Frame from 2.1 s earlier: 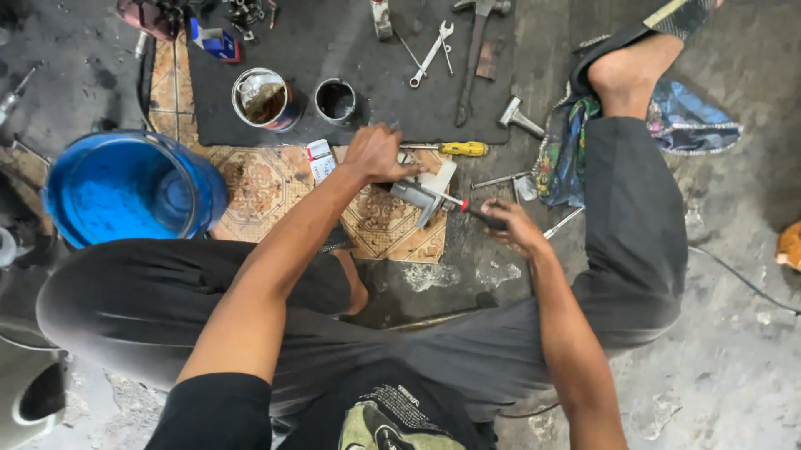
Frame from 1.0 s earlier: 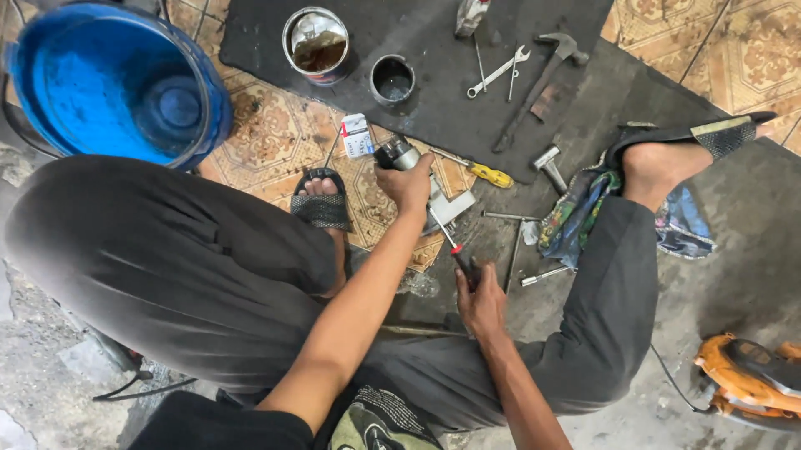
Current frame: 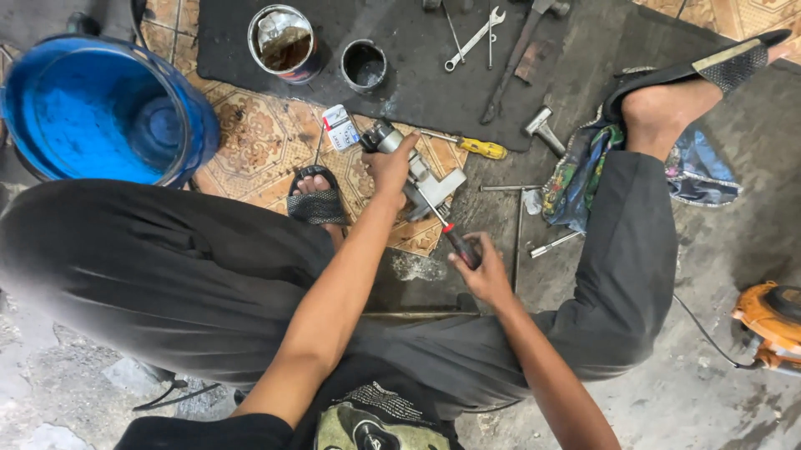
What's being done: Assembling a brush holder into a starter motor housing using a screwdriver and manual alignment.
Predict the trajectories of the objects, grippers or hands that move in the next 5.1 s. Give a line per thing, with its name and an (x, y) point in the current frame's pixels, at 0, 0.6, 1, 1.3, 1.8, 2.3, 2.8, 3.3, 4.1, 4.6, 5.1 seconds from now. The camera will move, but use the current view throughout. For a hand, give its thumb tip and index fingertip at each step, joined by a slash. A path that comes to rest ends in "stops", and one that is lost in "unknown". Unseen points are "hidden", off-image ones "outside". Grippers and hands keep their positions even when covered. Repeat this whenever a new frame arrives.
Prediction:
black and red screwdriver: (447, 228) (446, 225) (458, 235) (465, 218) (462, 215) stops
right hand: (452, 253)/(463, 237) (451, 252)/(460, 236) (470, 253)/(474, 243) (472, 237)/(479, 225) (465, 235)/(473, 221) (469, 240)/(479, 220) (469, 241)/(481, 220) (471, 234)/(476, 216) (481, 222)/(473, 222) (482, 226)/(473, 237) (474, 237)/(482, 227)

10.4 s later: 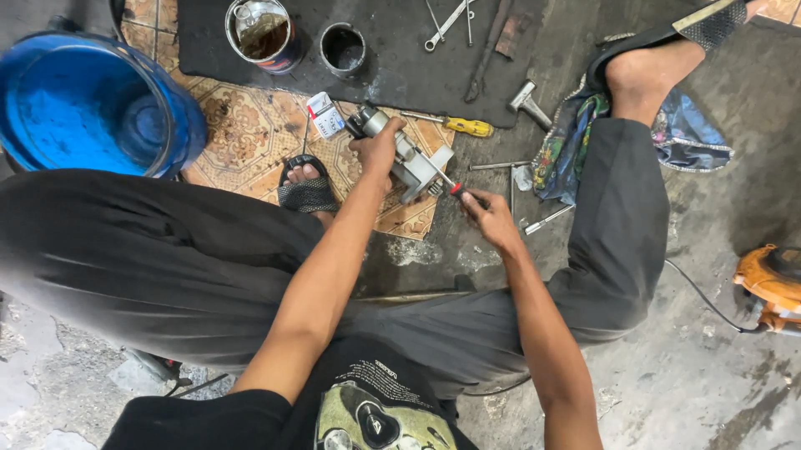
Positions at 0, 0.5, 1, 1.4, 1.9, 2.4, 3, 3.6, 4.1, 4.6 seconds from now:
black and red screwdriver: (454, 188) (452, 185) (454, 185) (457, 185) (458, 187) (460, 187) (462, 204) (449, 203) (451, 202) (444, 205)
right hand: (464, 198)/(459, 198) (462, 202)/(469, 192) (472, 193)/(463, 203) (463, 201)/(470, 189) (466, 200)/(466, 191) (465, 199)/(469, 188) (467, 218)/(472, 206) (455, 219)/(459, 207) (455, 216)/(459, 203) (455, 211)/(453, 208)

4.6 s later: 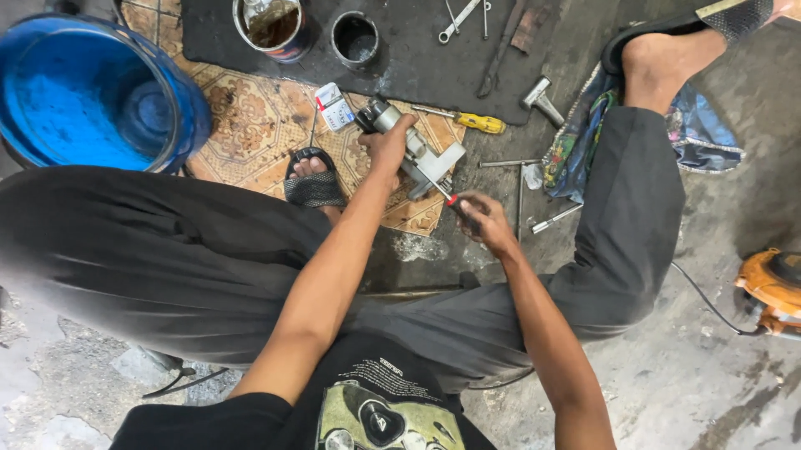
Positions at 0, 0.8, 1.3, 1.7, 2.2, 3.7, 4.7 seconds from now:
left hand: (417, 113)/(374, 134) (414, 113)/(374, 133) (412, 114)/(373, 133) (412, 115)/(373, 134) (413, 113)/(371, 132) (416, 117)/(373, 132) (383, 142)/(407, 112)
right hand: (461, 206)/(460, 202) (452, 219)/(463, 204) (450, 210)/(450, 215) (447, 213)/(459, 208) (445, 215)/(452, 202) (453, 208)/(453, 210) (456, 213)/(467, 205)

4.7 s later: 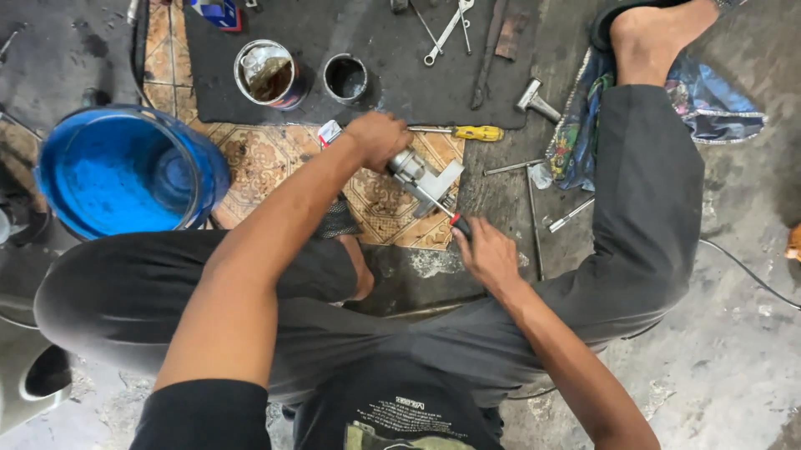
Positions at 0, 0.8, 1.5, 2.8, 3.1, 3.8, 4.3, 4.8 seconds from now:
black and red screwdriver: (452, 216) (453, 222) (454, 221) (466, 225) (476, 210) stops
right hand: (456, 231)/(467, 221) (455, 235)/(463, 223) (457, 232)/(464, 227) (471, 236)/(479, 229) (474, 225)/(483, 213) stops

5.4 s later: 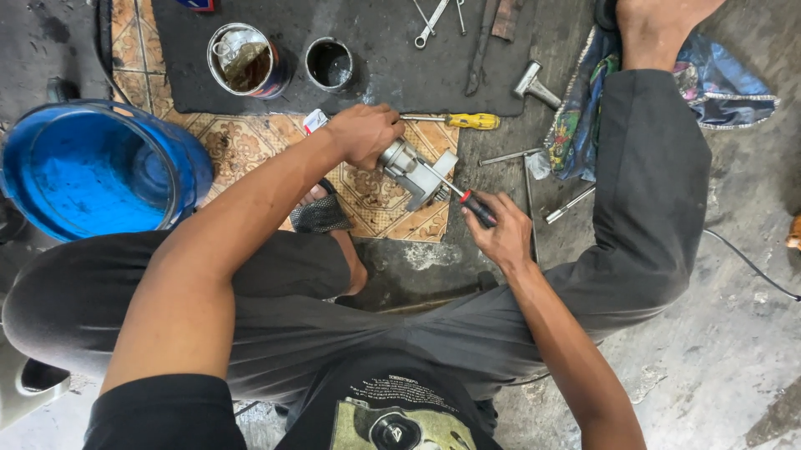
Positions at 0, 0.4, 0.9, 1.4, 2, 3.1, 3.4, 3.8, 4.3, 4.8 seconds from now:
right hand: (465, 213)/(473, 196) (467, 212)/(475, 195) (467, 213)/(475, 196) (469, 210)/(478, 195) (468, 210)/(478, 195) (466, 205)/(475, 193) (466, 205)/(473, 193) (471, 205)/(473, 195) (474, 191)/(488, 214) (478, 203)/(483, 190)

